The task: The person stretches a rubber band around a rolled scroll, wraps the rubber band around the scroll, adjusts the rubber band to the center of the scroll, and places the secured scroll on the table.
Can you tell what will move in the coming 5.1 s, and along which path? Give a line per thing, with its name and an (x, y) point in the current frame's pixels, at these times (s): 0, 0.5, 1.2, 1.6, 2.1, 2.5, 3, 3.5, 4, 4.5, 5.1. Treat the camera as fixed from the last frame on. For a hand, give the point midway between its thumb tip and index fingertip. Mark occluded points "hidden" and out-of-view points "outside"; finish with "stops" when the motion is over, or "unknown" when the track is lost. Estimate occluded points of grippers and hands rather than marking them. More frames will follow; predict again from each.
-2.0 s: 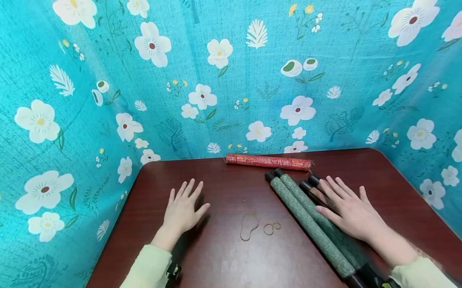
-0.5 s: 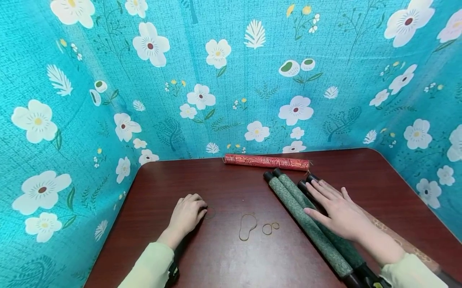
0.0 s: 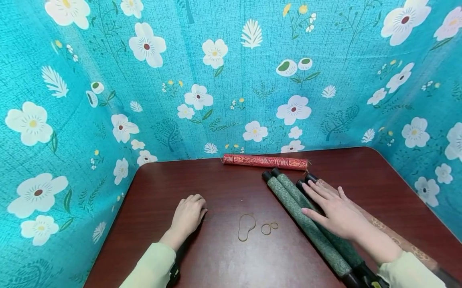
thin rubber band: (209, 214) (208, 213) (218, 195) (235, 190) (248, 189) (252, 189) (254, 187) stops
left hand: (209, 210) (207, 207) (221, 188) (235, 182) (248, 182) (252, 181) (255, 181) (256, 185) stops
right hand: (306, 197) (303, 197) (286, 191) (271, 190) (263, 189) (262, 189) (264, 186) (265, 184) (267, 184) (265, 185) (262, 187)

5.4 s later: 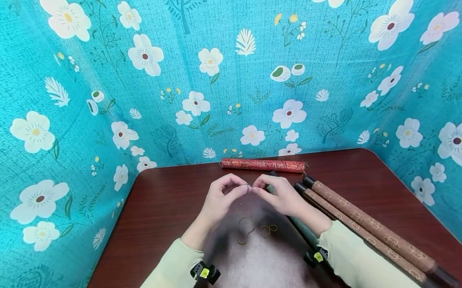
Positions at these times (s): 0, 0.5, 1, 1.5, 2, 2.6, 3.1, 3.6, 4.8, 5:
red and gold rolled scroll: (263, 166) (263, 166) (263, 166) (263, 166) (263, 166) (263, 166) (263, 166) (261, 164) (267, 160) (271, 158)
thin rubber band: (250, 188) (248, 185) (241, 183) (240, 182) (236, 185) (231, 188) (229, 190) (230, 191) (225, 189) (223, 188)
left hand: (251, 187) (250, 180) (248, 179) (247, 181) (244, 184) (239, 188) (238, 190) (238, 192) (234, 189) (231, 187)
right hand: (257, 191) (258, 190) (262, 190) (269, 179) (266, 162) (274, 160) (283, 163) (285, 166) (292, 162) (297, 161)

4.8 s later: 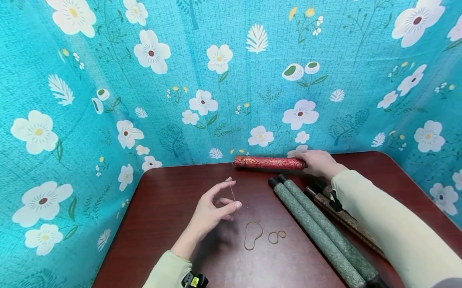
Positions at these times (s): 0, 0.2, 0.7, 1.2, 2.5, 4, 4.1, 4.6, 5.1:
red and gold rolled scroll: (277, 163) (282, 161) (290, 163) (292, 173) (290, 177) (284, 174) (284, 173) (281, 171) (280, 170)
thin rubber band: (233, 194) (231, 192) (230, 185) (233, 178) (240, 179) (229, 178) (228, 178) (231, 173) (231, 170)
left hand: (242, 193) (240, 191) (238, 184) (239, 178) (246, 178) (228, 177) (227, 180) (236, 183) (234, 175)
right hand: (302, 165) (308, 164) (321, 166) (325, 174) (324, 179) (319, 173) (319, 173) (316, 171) (314, 172)

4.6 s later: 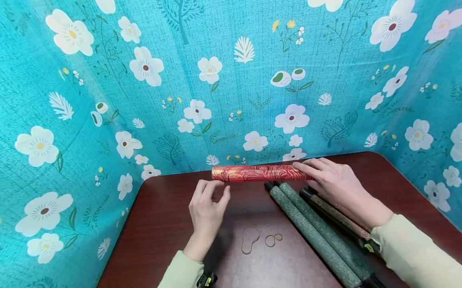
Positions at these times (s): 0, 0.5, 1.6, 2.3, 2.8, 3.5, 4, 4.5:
red and gold rolled scroll: (269, 173) (268, 172) (266, 170) (265, 172) (267, 170) (265, 168) stops
thin rubber band: (224, 177) (223, 174) (222, 172) (228, 174) (232, 177) (235, 176) (240, 182) (242, 178)
left hand: (229, 186) (226, 179) (226, 180) (236, 183) (244, 191) (240, 181) (250, 185) (237, 181)
right hand: (305, 172) (303, 173) (298, 173) (298, 175) (300, 170) (297, 164) (297, 165) (298, 169)

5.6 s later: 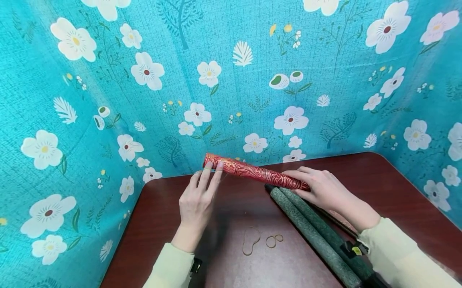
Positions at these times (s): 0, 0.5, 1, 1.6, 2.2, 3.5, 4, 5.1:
red and gold rolled scroll: (260, 174) (258, 181) (258, 183) (259, 189) (258, 185) (258, 180) (260, 175) (260, 173)
thin rubber band: (227, 170) (217, 174) (216, 180) (218, 189) hidden hidden hidden hidden
left hand: (223, 171) (221, 173) (221, 178) (227, 188) (225, 191) (229, 184) (234, 179) (237, 177)
right hand: (292, 183) (291, 188) (294, 187) (295, 189) (295, 184) (295, 176) (293, 170) (290, 167)

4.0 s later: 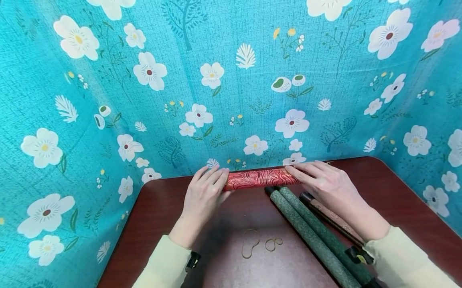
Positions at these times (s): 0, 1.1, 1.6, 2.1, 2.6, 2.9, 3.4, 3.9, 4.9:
left hand: (236, 181) (238, 179) (238, 182) (242, 184) (236, 182) (243, 183) (238, 181) (244, 184) (246, 181)

